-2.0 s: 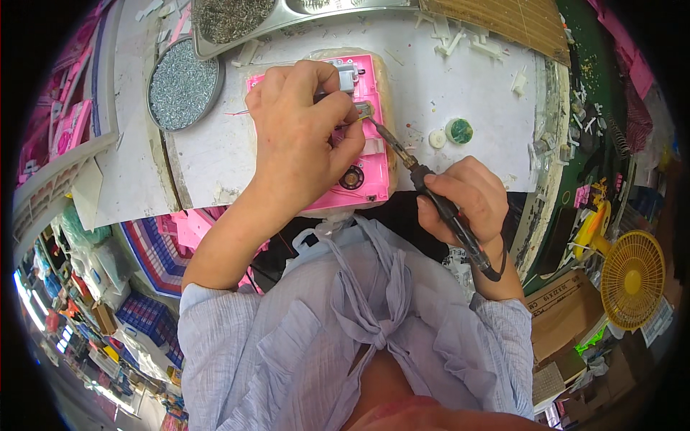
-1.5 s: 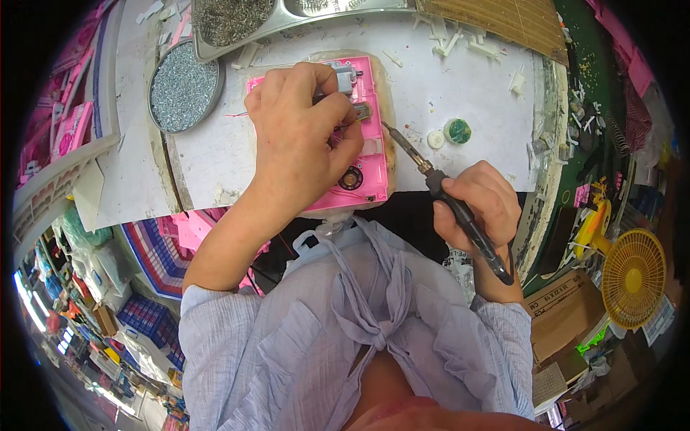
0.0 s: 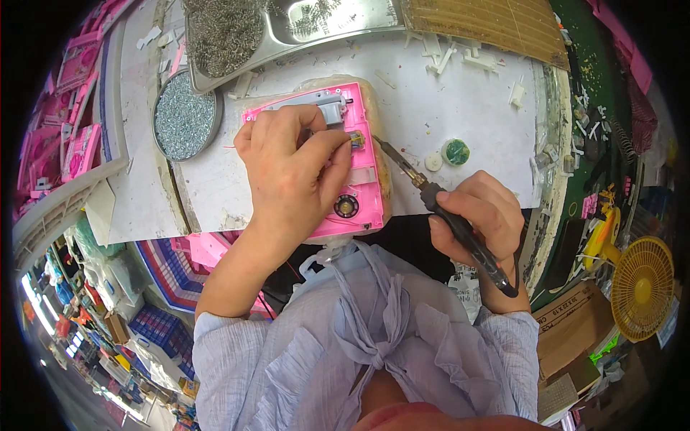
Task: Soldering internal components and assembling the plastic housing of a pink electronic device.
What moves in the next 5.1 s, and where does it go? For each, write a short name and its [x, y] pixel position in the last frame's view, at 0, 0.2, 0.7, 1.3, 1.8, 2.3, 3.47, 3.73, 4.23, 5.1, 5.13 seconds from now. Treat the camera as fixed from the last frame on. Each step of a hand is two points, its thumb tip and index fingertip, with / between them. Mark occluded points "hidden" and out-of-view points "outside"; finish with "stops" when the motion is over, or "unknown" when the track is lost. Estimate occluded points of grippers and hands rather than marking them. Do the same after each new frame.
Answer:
black soldering iron: [448, 215] [438, 209] [428, 206] [451, 209] [442, 191] [341, 82] [422, 161] [396, 191] [390, 190] [392, 181] [392, 181]
left hand: [340, 151]/[340, 142] [338, 150]/[339, 138] [342, 151]/[342, 142] [344, 151]/[343, 130] [269, 135]/[262, 129] [302, 137]/[300, 127] [303, 146]/[296, 141] stops
right hand: [430, 209]/[442, 194] [421, 205]/[430, 190] [414, 201]/[421, 188] [436, 205]/[451, 189] [425, 194]/[444, 164] [309, 126]/[310, 53] [390, 164]/[409, 125] [378, 192]/[380, 166] [375, 188]/[372, 170] [379, 179]/[370, 160] [378, 179]/[370, 159]

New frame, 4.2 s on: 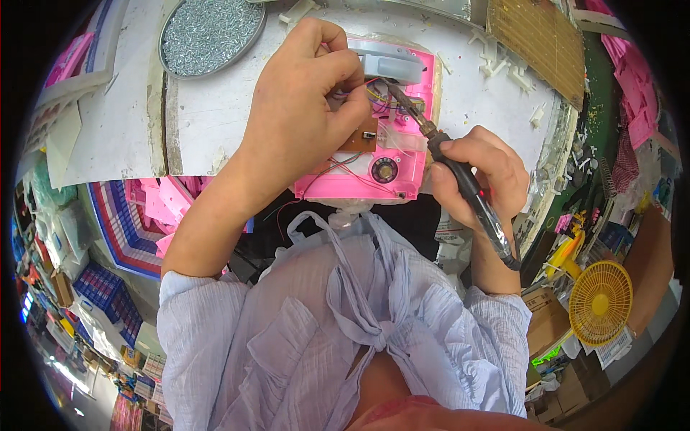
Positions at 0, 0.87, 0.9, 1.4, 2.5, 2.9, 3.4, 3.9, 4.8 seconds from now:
black soldering iron: [453, 165] [454, 157] [454, 157] [464, 166] [500, 184] [448, 112] [493, 205] [478, 200] [475, 186]
left hand: [359, 94]/[351, 84] [355, 90]/[347, 84] [355, 90]/[346, 84] [355, 88]/[344, 82] [382, 156]/[403, 140] [389, 131]/[390, 118] [368, 159]/[380, 148] [363, 157]/[380, 143] [372, 155]/[375, 144]
right hand: [429, 159]/[449, 141] [433, 152]/[445, 131] [433, 151]/[445, 130] [438, 163]/[459, 137] [478, 180]/[503, 158] [414, 132]/[446, 88] [479, 208]/[491, 183] [460, 201]/[462, 185] [455, 193]/[452, 169]

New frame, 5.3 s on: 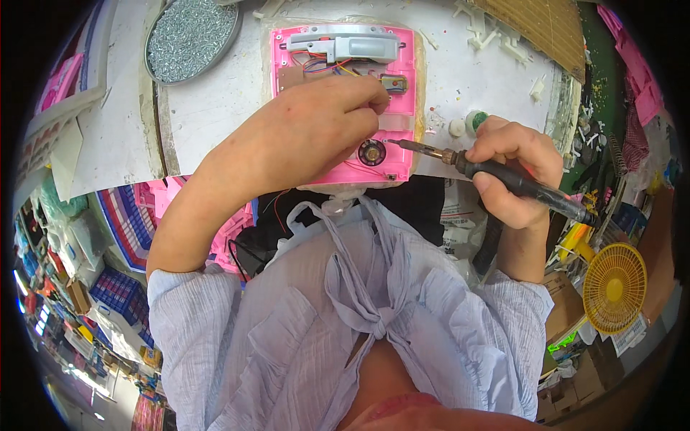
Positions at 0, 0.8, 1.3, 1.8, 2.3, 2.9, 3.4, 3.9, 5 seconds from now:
black soldering iron: [492, 172] [477, 173] [471, 170] [513, 192] [523, 196] [585, 228] [623, 207] hidden hidden
left hand: [360, 138]/[363, 128] [357, 140]/[361, 131] [358, 140]/[364, 128] [357, 145]/[368, 133] [364, 166]/[378, 150] [331, 155]/[345, 126] [312, 150]/[330, 125] [330, 151]/[348, 130] [357, 114]/[367, 88]
right hand: [474, 174]/[472, 151] [456, 177]/[453, 155] [453, 171]/[448, 150] [499, 196]/[503, 166] [511, 204]/[516, 172] [590, 230]/[594, 220] [622, 182]/[622, 181] [518, 134]/[518, 122] [401, 88]/[418, 87]

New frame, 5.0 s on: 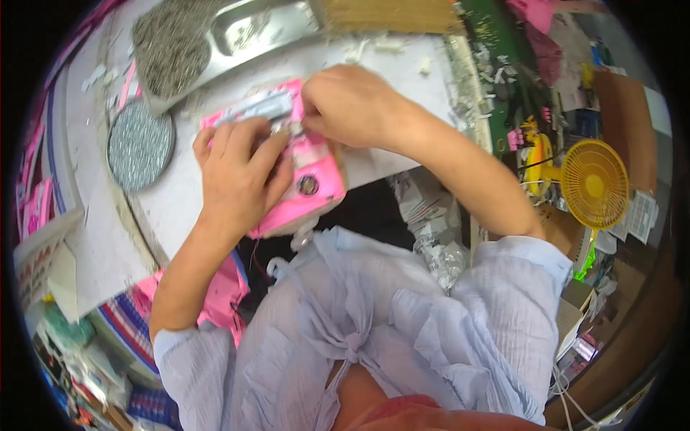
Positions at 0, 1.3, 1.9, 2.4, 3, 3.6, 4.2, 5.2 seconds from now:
pink plastic back cover: hidden hidden [310, 39] [290, 135] [274, 158] [279, 152] [277, 157] [271, 149]
left hand: [284, 163]/[282, 140] [277, 131]/[272, 101] [313, 87]/[281, 16] [255, 166]/[208, 117] [245, 183]/[211, 146] [254, 203]/[217, 150] [258, 237]/[247, 181] [156, 175]/[146, 168]
right hand: [307, 127]/[321, 120] outside [405, 84]/[398, 21] [341, 147]/[354, 84] [318, 166]/[297, 123] [331, 194]/[302, 133] [337, 189]/[299, 134] [268, 226]/[232, 201]

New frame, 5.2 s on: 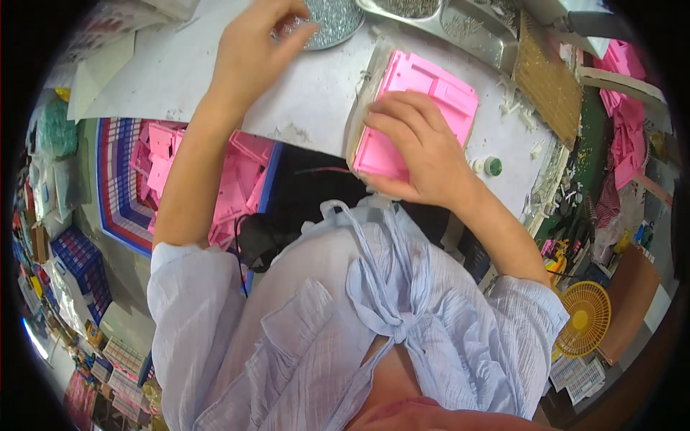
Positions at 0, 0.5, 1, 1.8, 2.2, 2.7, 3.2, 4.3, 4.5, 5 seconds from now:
grey electric screwdriver: hidden hidden hidden hidden hidden hidden hidden hidden [593, 52] [614, 142]
left hand: [313, 45]/[309, 32] [308, 12]/[302, 10] [390, 76]/[386, 71] [321, 20]/[318, 13] [317, 23]/[310, 17] [392, 85]/[393, 75] [425, 179]/[439, 169] [299, 34]/[294, 30] [288, 28]/[286, 22] [418, 120]/[434, 110]
right hand: [374, 170]/[374, 125] [358, 29]/[357, 14] [379, 1]/outside [477, 100]/[477, 94] [462, 145]/[468, 136] [464, 150]/[465, 145] [470, 150]/[468, 128] unknown

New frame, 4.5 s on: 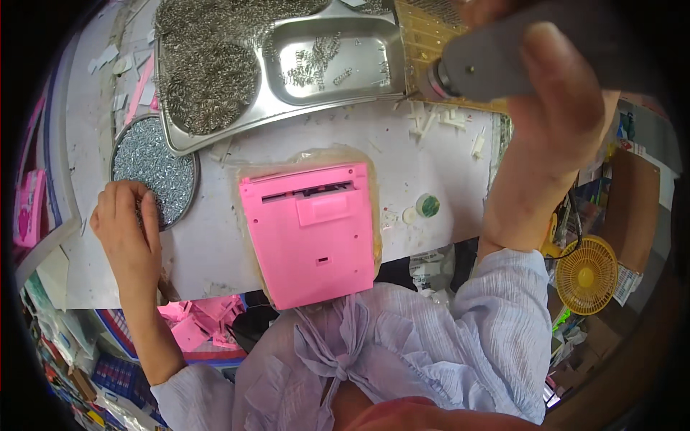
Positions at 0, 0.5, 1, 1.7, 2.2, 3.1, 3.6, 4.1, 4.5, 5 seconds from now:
grey electric screwdriver: [539, 56] [519, 386] [459, 425] [501, 370] [481, 366] [441, 383] [476, 341] [505, 206] [445, 417] [353, 430]
left hand: [149, 195]/[143, 190] [301, 252]/[306, 249] [282, 246]/[270, 233] [137, 145]/[134, 136] [150, 170]/[146, 156] [321, 270]/[327, 261] [319, 275]/[325, 266] [321, 273]/[326, 269] [308, 260]/[307, 258] [259, 248]/[248, 257]

